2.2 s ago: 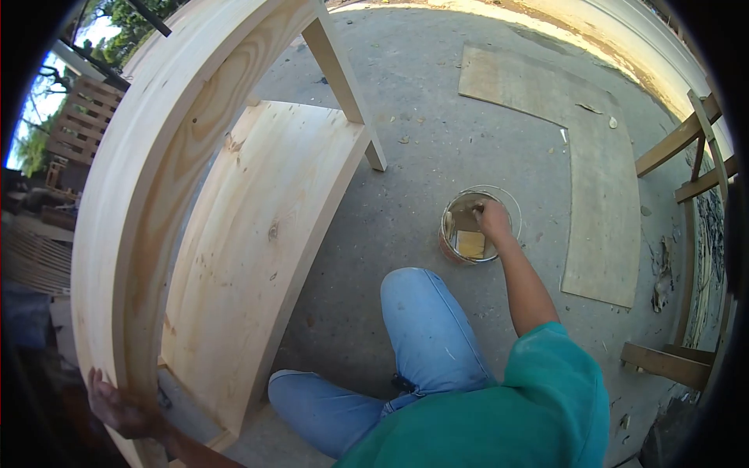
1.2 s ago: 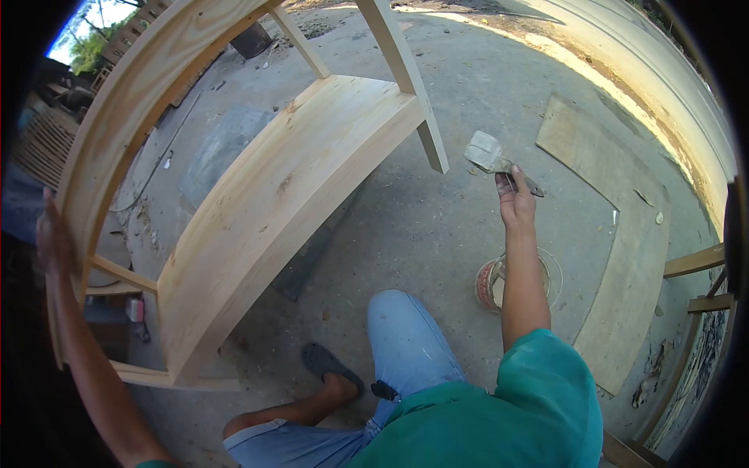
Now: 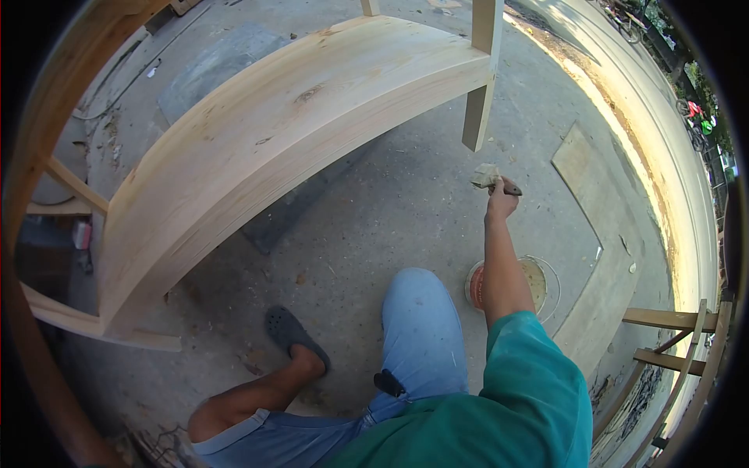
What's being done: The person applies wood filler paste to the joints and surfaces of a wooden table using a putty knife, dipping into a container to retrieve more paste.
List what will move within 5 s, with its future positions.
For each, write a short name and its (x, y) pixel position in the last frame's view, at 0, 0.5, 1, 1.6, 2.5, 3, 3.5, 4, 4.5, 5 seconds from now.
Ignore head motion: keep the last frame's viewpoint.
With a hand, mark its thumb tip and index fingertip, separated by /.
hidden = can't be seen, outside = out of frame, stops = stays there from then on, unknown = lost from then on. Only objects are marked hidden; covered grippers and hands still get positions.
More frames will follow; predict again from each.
light wooden table with lower shelf: (258, 129) (253, 138) (254, 138) (248, 138) (252, 135) (252, 122) (252, 109) (253, 98) (243, 103) (247, 98)
wide paintbrush with wooden handle: (494, 181) (469, 118) (467, 125) (478, 128) (473, 191) (490, 226) (504, 259) (516, 291) (522, 165) (511, 98)
right hand: (495, 177)/(498, 174) (459, 147)/(458, 140) (448, 158)/(453, 147) (476, 132)/(477, 127) (474, 187)/(476, 182) unknown

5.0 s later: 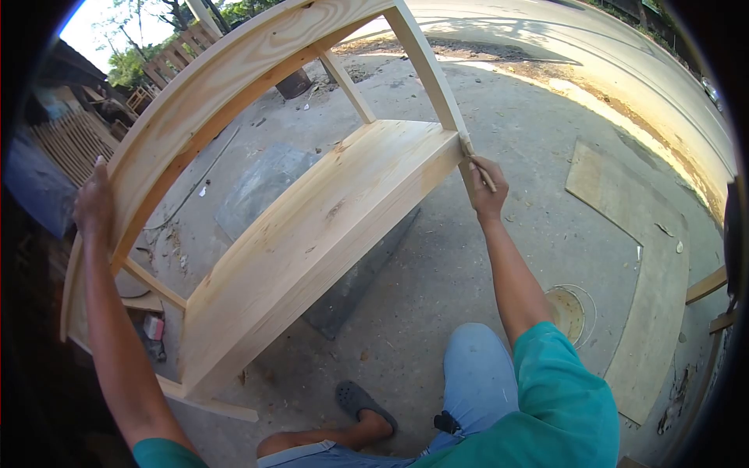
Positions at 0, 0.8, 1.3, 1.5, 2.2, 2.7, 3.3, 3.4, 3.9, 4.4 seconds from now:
wide paintbrush with wooden handle: (477, 164) (425, 208) (452, 195) (383, 263) (479, 166) (483, 98) (487, 68) (489, 39) (503, 75) (482, 20)
left hand: (100, 157)/(98, 176) (101, 157)/(98, 180) (101, 160)/(99, 180) (100, 162)/(97, 182) (99, 168)/(98, 181) (97, 181)/(95, 187) (95, 198)/(99, 206) (94, 199)/(99, 207) (90, 206)/(95, 214) (90, 209)/(94, 214)
right hand: (472, 170)/(473, 162) (423, 220)/(422, 212) (447, 207)/(447, 202) (385, 279)/(379, 271) (480, 163)/(481, 157) (490, 98)/(490, 94) (492, 62)/(490, 61) (494, 36)/(493, 35) (505, 66)/(505, 66) (489, 14)/(493, 18)

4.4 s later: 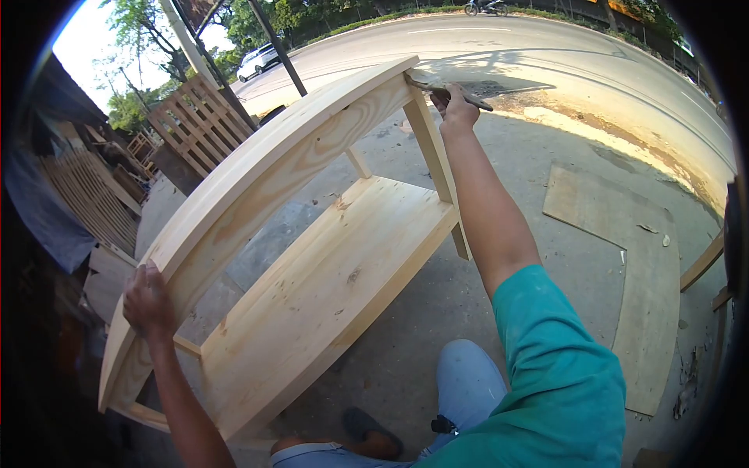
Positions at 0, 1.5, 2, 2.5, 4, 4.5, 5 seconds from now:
light wooden table with lower shelf: (307, 276) (320, 282) (302, 287) (295, 282) (319, 276) (330, 278) (336, 276)
wide paintbrush with wooden handle: (445, 92) (544, 329) (502, 191) (429, 87) (372, 150) (357, 197) (439, 179)
left hand: (149, 265)/(146, 268) (146, 252)/(139, 251) (146, 252)/(145, 259) (146, 254)/(146, 264) (152, 271)/(151, 277) (156, 276)/(155, 283) (157, 285)/(157, 289)
right hand: (450, 87)/(454, 88) (539, 332)/(541, 333) (522, 200)/(521, 194) (434, 84)/(436, 81) (386, 174)/(379, 168) (365, 215)/(360, 209) (441, 179)/(441, 174)

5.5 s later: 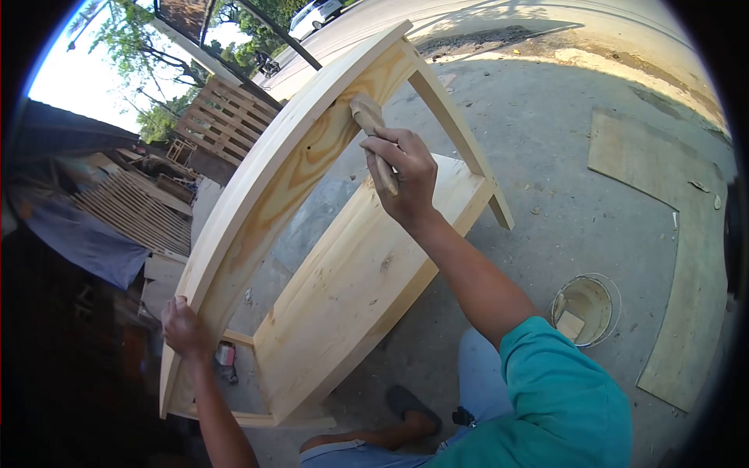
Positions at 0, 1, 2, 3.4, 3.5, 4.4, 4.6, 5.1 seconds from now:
light wooden table with lower shelf: (345, 269) (285, 321) (314, 280) (309, 281) (314, 279) (317, 292) (319, 307) (341, 324)
wide paintbrush with wooden handle: (374, 136) (224, 291) (316, 135) (334, 90) (275, 189) (393, 178) (496, 115) (475, 306)
left hand: (178, 301)/(182, 301) (168, 287)/(177, 283) (167, 270)/(174, 271) (168, 288)/(177, 287) (170, 290)/(178, 287) (198, 339)/(200, 328) (208, 355)/(209, 341) (226, 368)/(223, 352)
right hand: (371, 156)/(368, 145) (248, 305)/(239, 304) (329, 156)/(315, 151) (341, 106)/(331, 98) (293, 205)/(278, 200) (409, 188)/(406, 175) (488, 130)/(486, 117) (484, 317)/(480, 304)

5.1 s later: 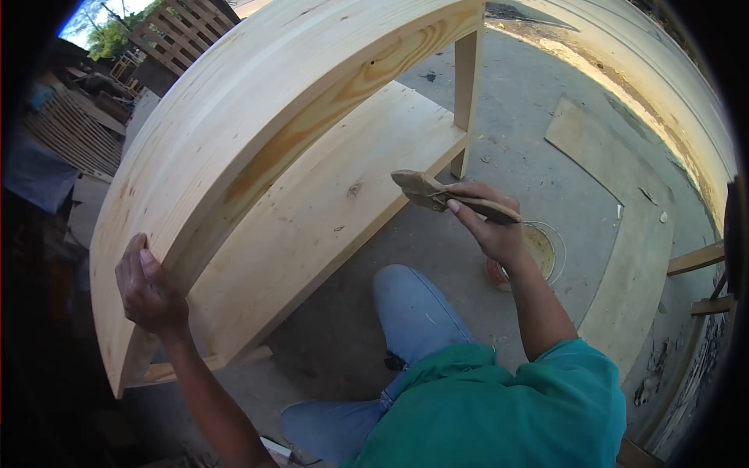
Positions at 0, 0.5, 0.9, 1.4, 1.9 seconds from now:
light wooden table with lower shelf: (287, 205) (317, 209) (252, 277) (256, 251) (252, 251)
wide paintbrush with wooden handle: (447, 197) (523, 247) (521, 259) (490, 230) (369, 164)
left hand: (142, 255)/(141, 238) (151, 251)/(149, 231) (147, 259)/(150, 239) (100, 315)/(100, 305) (99, 313)/(99, 305)
right hand: (455, 211)/(453, 195) (524, 248)/(527, 243) (514, 264)/(517, 258) (513, 238)/(506, 223) (363, 176)/(369, 160)

